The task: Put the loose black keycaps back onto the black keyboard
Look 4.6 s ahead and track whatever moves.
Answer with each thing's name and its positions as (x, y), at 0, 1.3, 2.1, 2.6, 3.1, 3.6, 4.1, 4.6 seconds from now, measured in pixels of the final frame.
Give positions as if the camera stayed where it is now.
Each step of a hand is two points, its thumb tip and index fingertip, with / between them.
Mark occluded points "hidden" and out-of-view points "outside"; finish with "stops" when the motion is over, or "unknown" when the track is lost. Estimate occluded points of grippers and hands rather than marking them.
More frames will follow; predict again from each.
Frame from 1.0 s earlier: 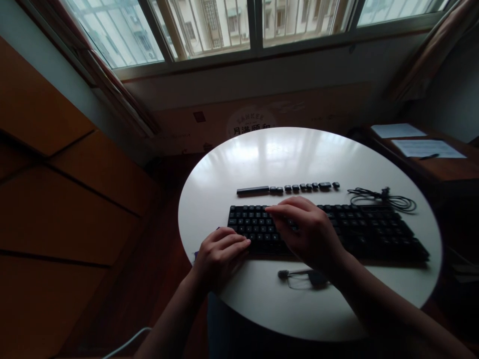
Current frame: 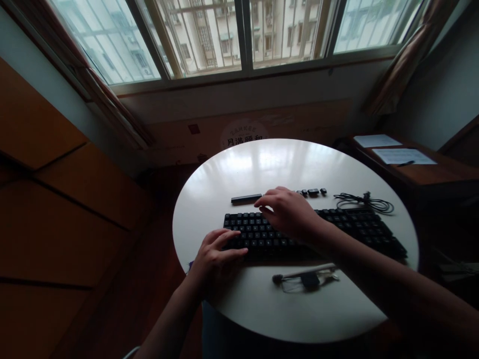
long black spacebar keycap: (246, 199) (264, 252) (273, 252) stops
small black keycap: (266, 198) (266, 198) (266, 198) (266, 198) (263, 195) (299, 234) (301, 250) (300, 249)
left hand: (239, 254)/(246, 252) (259, 253)/(262, 250) (257, 254)/(261, 252) (261, 257)/(267, 252) (260, 259)/(265, 252) (261, 258)/(265, 252) (257, 258)/(260, 251) (255, 257)/(259, 252)
right hand: (263, 207)/(256, 209) (271, 255)/(270, 259) (292, 254)/(297, 261) (280, 197)/(275, 198) (265, 196)/(262, 196) (301, 238)/(304, 241) (303, 249)/(306, 256) (304, 250)/(308, 258)

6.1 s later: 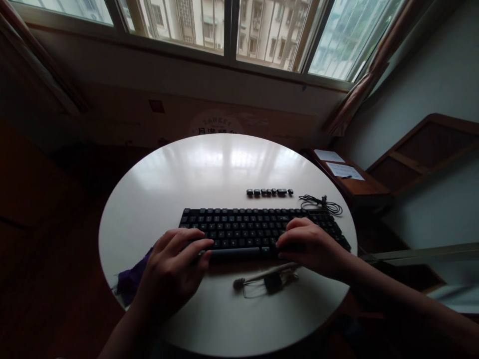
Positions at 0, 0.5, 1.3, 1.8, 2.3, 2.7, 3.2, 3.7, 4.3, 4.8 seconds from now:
small black keycap: (250, 193) (250, 193) (250, 193) (250, 193) (248, 191) (270, 211) (286, 246) stops
right hand: (281, 255)/(280, 250) (277, 256)/(280, 253) (278, 254)/(280, 253) (281, 250)/(281, 251) (249, 194)/(247, 191) (267, 214)/(266, 214) (286, 253)/(285, 255) (286, 251)/(288, 255) (287, 250)/(288, 254) (287, 247)/(290, 255)

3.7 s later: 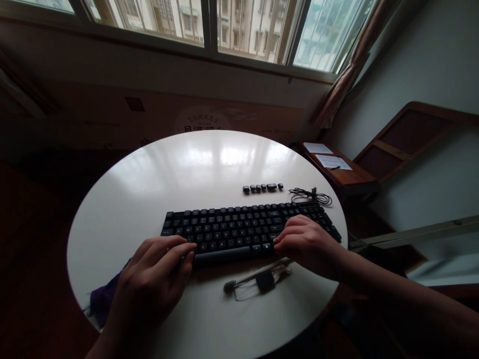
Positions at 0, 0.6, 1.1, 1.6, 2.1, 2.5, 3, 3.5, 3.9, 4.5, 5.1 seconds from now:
small black keycap: (246, 189) (246, 189) (246, 189) (246, 189) (246, 189) (246, 189) (246, 189) (246, 189) (245, 190) (287, 242) (286, 243)
right hand: (277, 249)/(279, 253) (278, 248)/(279, 252) (278, 245)/(282, 252) (281, 248)/(279, 250) (286, 244)/(283, 239) (285, 246)/(279, 243) (279, 245)/(287, 257) (257, 197)/(252, 198) (244, 193)/(242, 189) (291, 248)/(286, 242) (286, 242)/(294, 252)

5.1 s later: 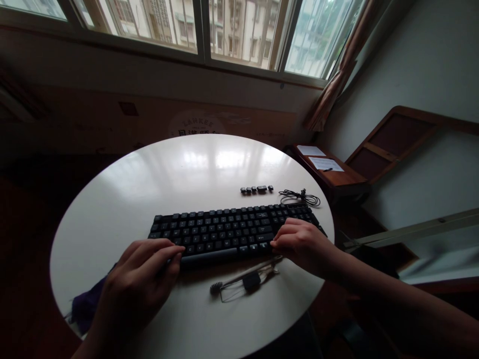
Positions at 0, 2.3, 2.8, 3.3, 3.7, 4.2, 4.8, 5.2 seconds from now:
small black keycap: (243, 190) (243, 190) (243, 190) (243, 190) (242, 191) (283, 230) (285, 239) (283, 240)

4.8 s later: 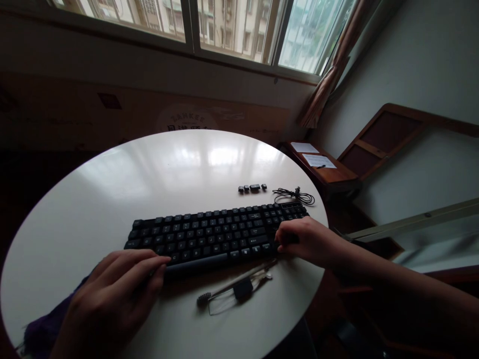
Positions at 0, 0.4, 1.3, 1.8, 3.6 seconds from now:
small black keycap: (241, 189) (241, 189) (239, 186) (287, 239) (281, 242)
right hand: (281, 249)/(281, 247) (281, 249)/(283, 249) (242, 188)/(241, 188) (289, 246)/(291, 249) (264, 193)/(266, 190)

